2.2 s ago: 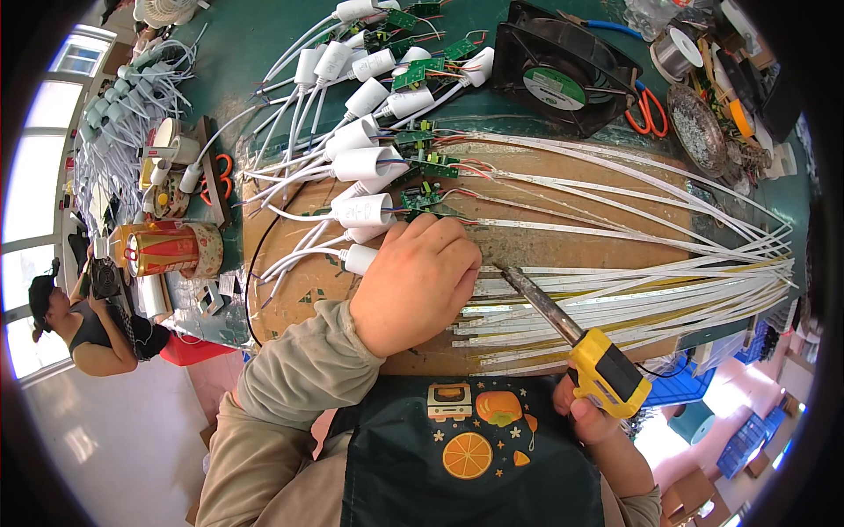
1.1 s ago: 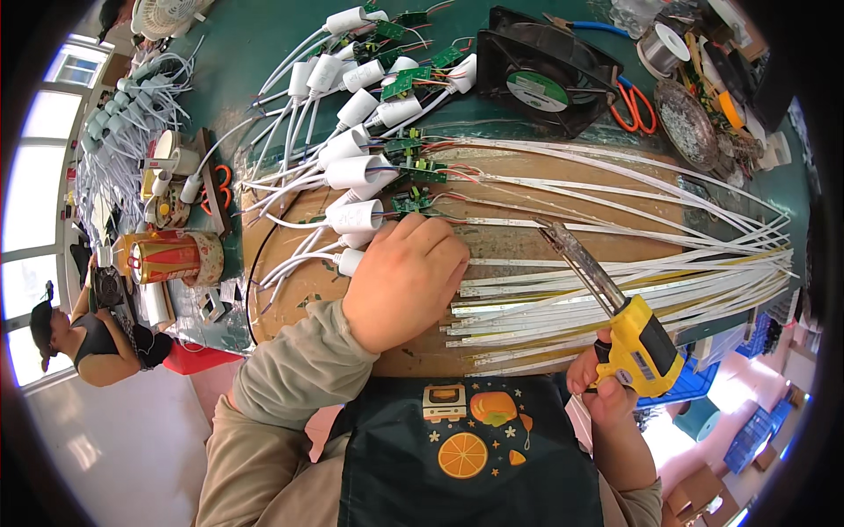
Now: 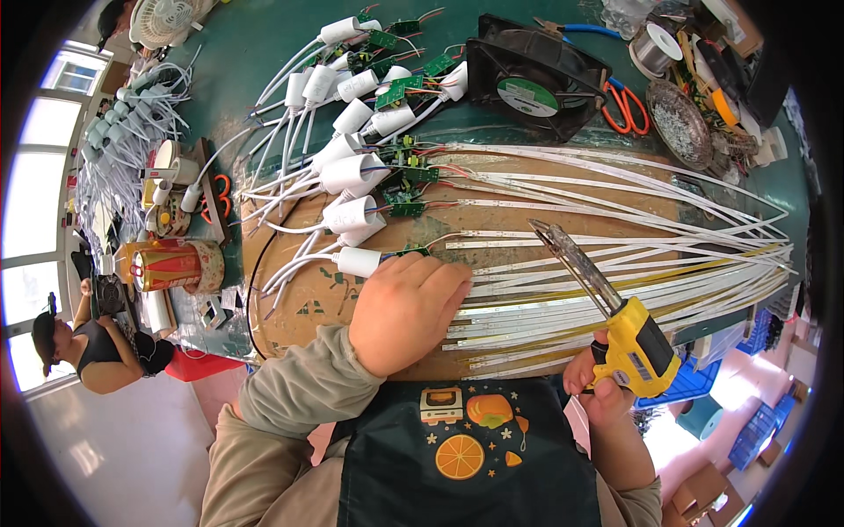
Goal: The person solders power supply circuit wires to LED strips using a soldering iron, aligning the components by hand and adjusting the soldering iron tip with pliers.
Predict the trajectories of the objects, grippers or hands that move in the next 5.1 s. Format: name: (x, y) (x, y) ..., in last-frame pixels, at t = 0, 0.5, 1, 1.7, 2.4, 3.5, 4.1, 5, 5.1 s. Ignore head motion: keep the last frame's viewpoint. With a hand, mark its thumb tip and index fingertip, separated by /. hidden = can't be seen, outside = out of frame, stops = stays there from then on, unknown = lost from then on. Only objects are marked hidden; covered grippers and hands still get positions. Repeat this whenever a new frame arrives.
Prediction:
white-capped power supply circuit: (360, 262) (350, 262) (350, 262) (392, 258) hidden (355, 200) stops
white-capped power supply circuit: (352, 117) (352, 117) (352, 117) (352, 117) (352, 117) (338, 96) (385, 288) (348, 242) (347, 243)
white LED strip pair: (570, 241) (572, 245) (574, 248) (576, 247) (579, 221) stops
left hand: (463, 291)/(463, 279) (451, 275)/(453, 252) (446, 284)/(448, 258) (390, 304)/(395, 264) (409, 203)/(419, 174) (354, 108)/(357, 79) (377, 292)/(391, 266) (421, 274)/(438, 250) (421, 274)/(437, 250)

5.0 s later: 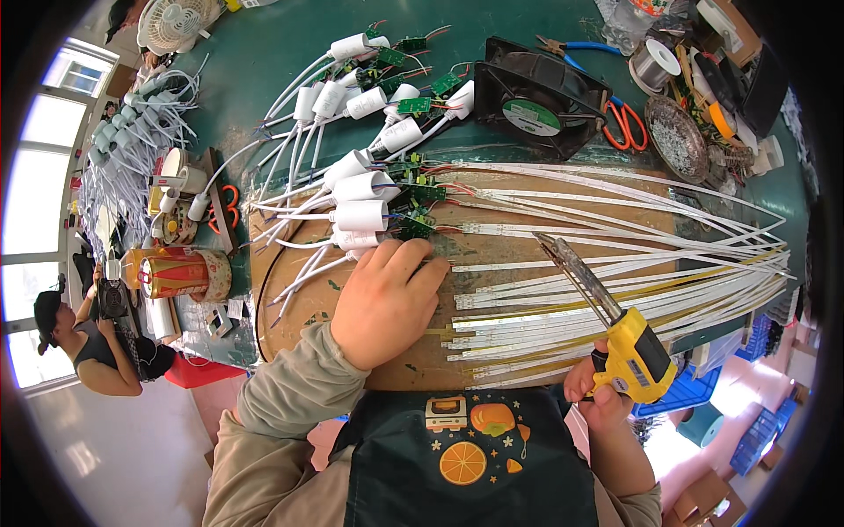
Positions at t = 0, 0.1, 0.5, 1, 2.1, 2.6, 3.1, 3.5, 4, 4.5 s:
yellow soldering gun: (630, 345) (630, 345) (629, 344) (626, 344) (569, 348) (567, 348) (573, 351) (572, 349) (568, 348) (580, 351)
right hand: (603, 395)/(594, 335) (602, 396)/(595, 334) (599, 394)/(597, 336) (596, 394)/(594, 335) (540, 397)/(543, 361) (542, 394)/(542, 365) (546, 402)/(543, 359) (546, 397)/(544, 361) (545, 395)/(543, 367) (553, 401)/(551, 356)

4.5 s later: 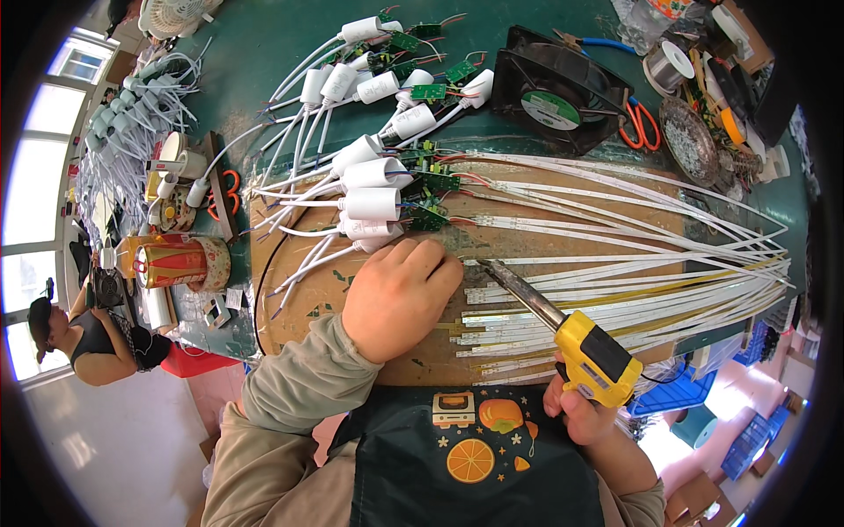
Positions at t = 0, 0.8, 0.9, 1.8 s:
left hand: (440, 281)/(452, 266) (439, 279)/(451, 263) (438, 278)/(450, 262) (442, 264)/(455, 244)

